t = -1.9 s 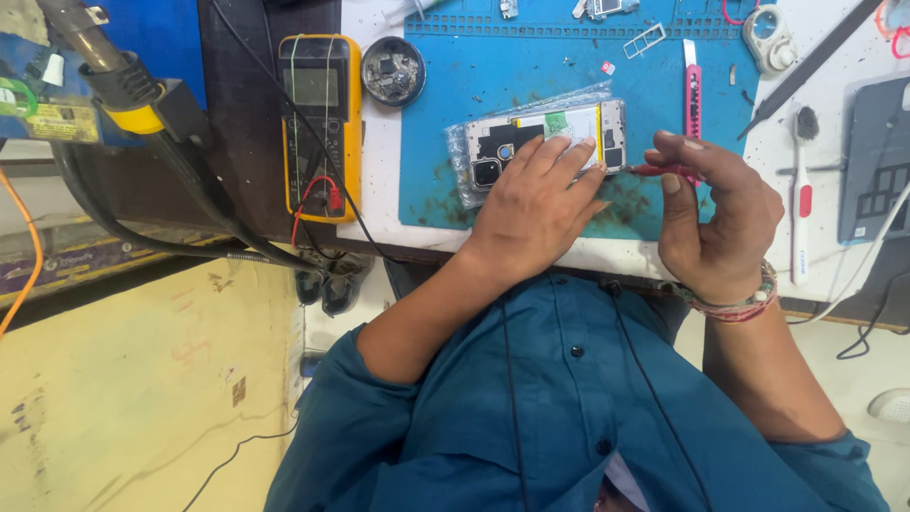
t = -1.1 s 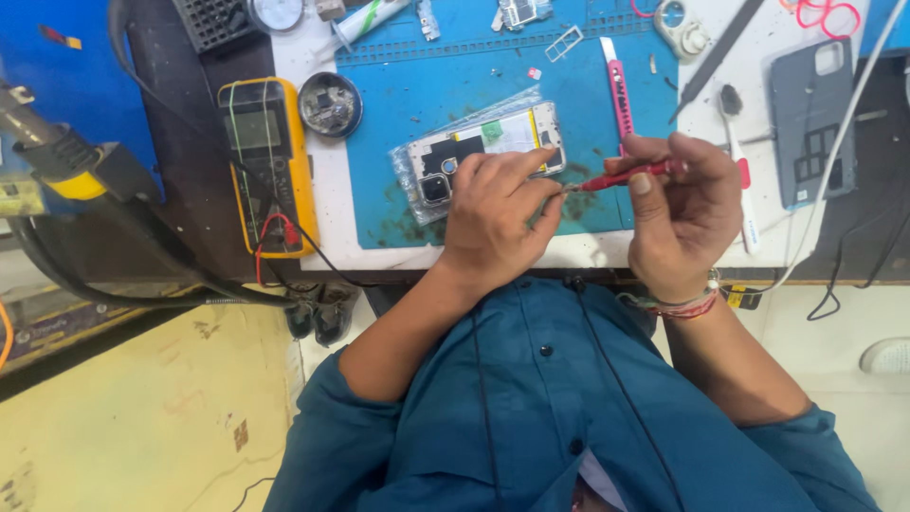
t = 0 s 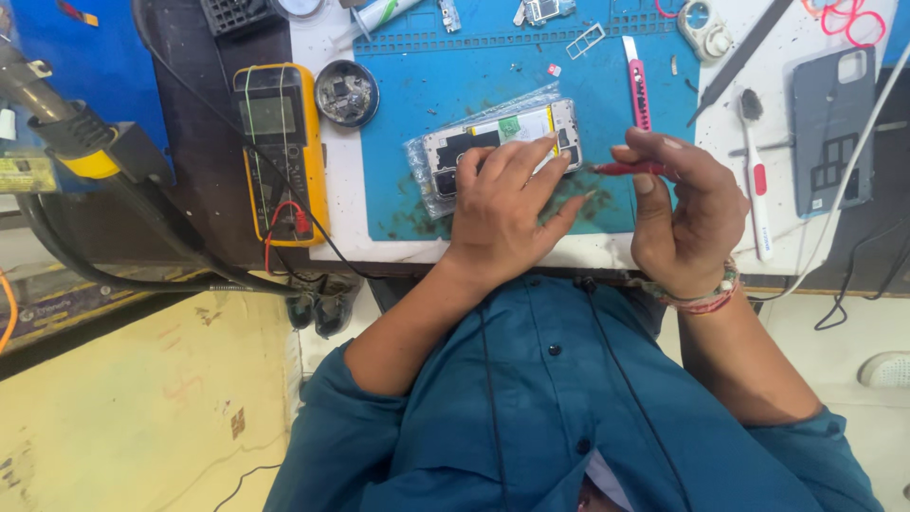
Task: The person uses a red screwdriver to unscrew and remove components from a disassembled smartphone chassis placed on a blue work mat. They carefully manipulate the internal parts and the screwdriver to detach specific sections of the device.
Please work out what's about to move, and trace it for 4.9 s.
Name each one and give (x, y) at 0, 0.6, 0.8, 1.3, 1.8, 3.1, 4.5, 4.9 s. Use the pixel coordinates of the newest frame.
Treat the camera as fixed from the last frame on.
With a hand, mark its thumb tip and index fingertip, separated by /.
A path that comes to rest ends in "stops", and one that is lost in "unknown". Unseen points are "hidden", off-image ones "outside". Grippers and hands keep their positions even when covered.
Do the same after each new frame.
red precision screwdriver: (637, 168) (624, 167) (623, 169) (621, 170) (598, 169) (576, 166) (448, 45) (653, 80)
left hand: (575, 199)/(562, 162) (566, 197)/(559, 160) (567, 197)/(559, 160) (567, 196)/(559, 160) (565, 201)/(557, 159) (558, 200)/(556, 157) (579, 265)/(562, 136) (577, 207)/(555, 140)
right hand: (642, 172)/(660, 143) (620, 166)/(632, 142) (618, 168)/(630, 144) (614, 168)/(625, 149) (606, 184)/(639, 176) (584, 181)/(622, 169) (451, 40)/(455, 16) (671, 73)/(717, 38)

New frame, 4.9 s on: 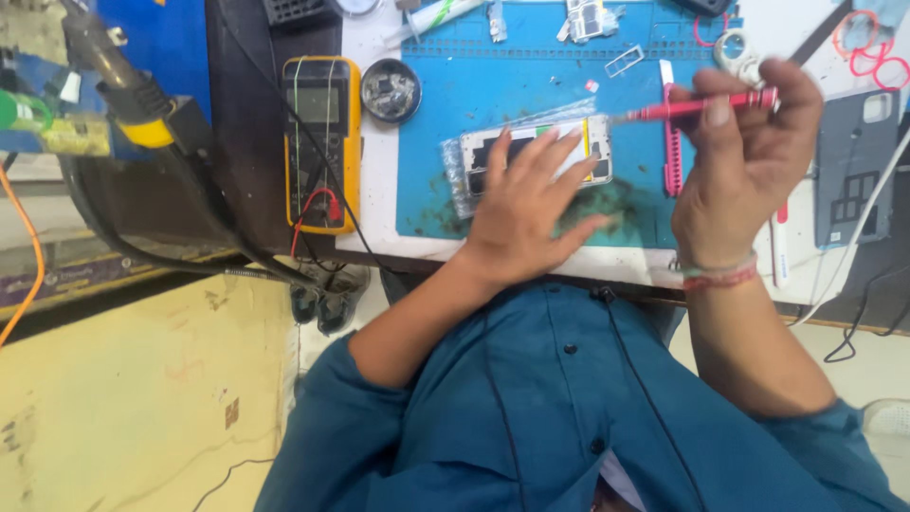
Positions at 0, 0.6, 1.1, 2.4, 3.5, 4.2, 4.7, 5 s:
red precision screwdriver: (694, 107) (667, 178) (653, 197) (653, 155) (624, 152) (647, 129) (640, 126) (583, 104)
left hand: (607, 222)/(592, 155) (587, 199)/(588, 186) (588, 203)/(590, 193) (580, 196)/(575, 171) (580, 195)/(575, 171) (569, 195)/(549, 151) (562, 196)/(491, 73) (537, 184)/(467, 84)
right hand: (712, 101)/(758, 72) (683, 178)/(721, 154) (651, 193)/(675, 170) (626, 146)/(652, 129) (625, 153)/(663, 145) (637, 131)/(669, 127) (623, 130)/(647, 119) (576, 108)/(601, 76)

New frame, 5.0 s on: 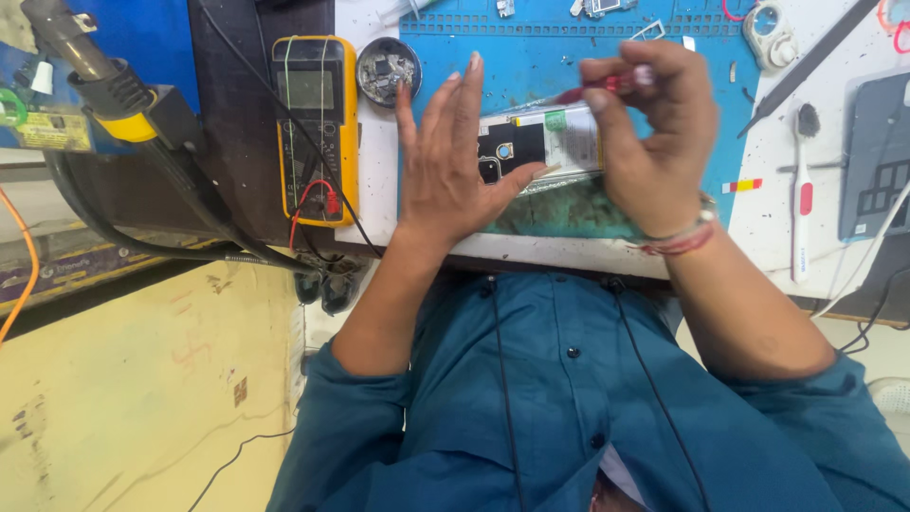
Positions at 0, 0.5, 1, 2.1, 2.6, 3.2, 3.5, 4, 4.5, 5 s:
red precision screwdriver: (600, 88) (603, 96) (670, 122) (651, 155) (651, 163) (644, 168) (644, 170) (622, 173) (619, 173) (637, 163)
left hand: (546, 173)/(471, 64) (529, 148)/(515, 113) (572, 153)/(571, 143) (590, 168)/(586, 143) (588, 195)/(588, 166) (580, 196)/(590, 168) (570, 203)/(589, 162) (573, 207)/(589, 167) stops
right hand: (591, 92)/(622, 56) (612, 91)/(650, 50) (678, 119)/(728, 76) (650, 154)/(677, 119) (654, 161)/(667, 135) (644, 168)/(648, 146) (624, 176)/(650, 166) (635, 187)/(683, 182) (633, 182)/(682, 182) (635, 177)/(690, 173)

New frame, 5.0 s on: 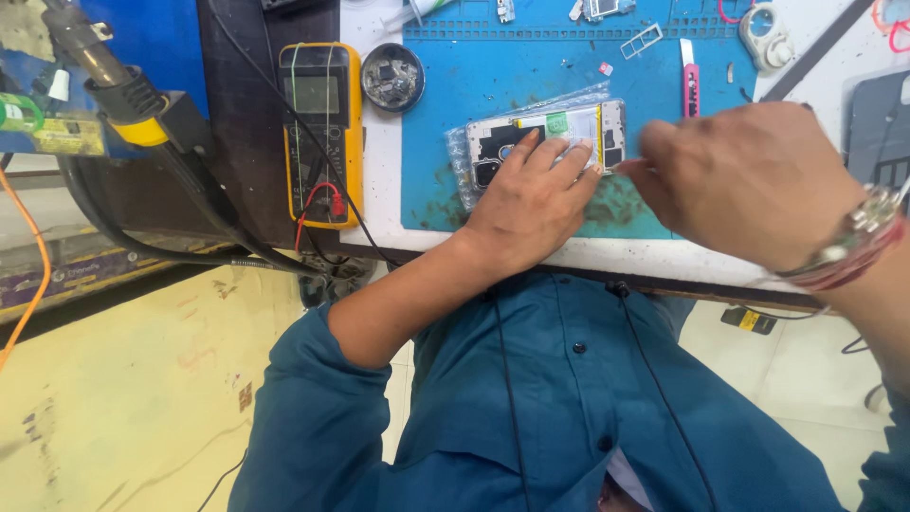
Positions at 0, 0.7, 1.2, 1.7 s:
red precision screwdriver: (633, 165) (642, 111) (540, 76) (591, 105)
left hand: (576, 206)/(592, 166) (578, 209)/(594, 172) (551, 183)/(458, 78) (540, 158)/(494, 89)
right hand: (632, 179)/(685, 175) (619, 114)/(632, 100) (531, 80)/(552, 56) (597, 108)/(628, 75)

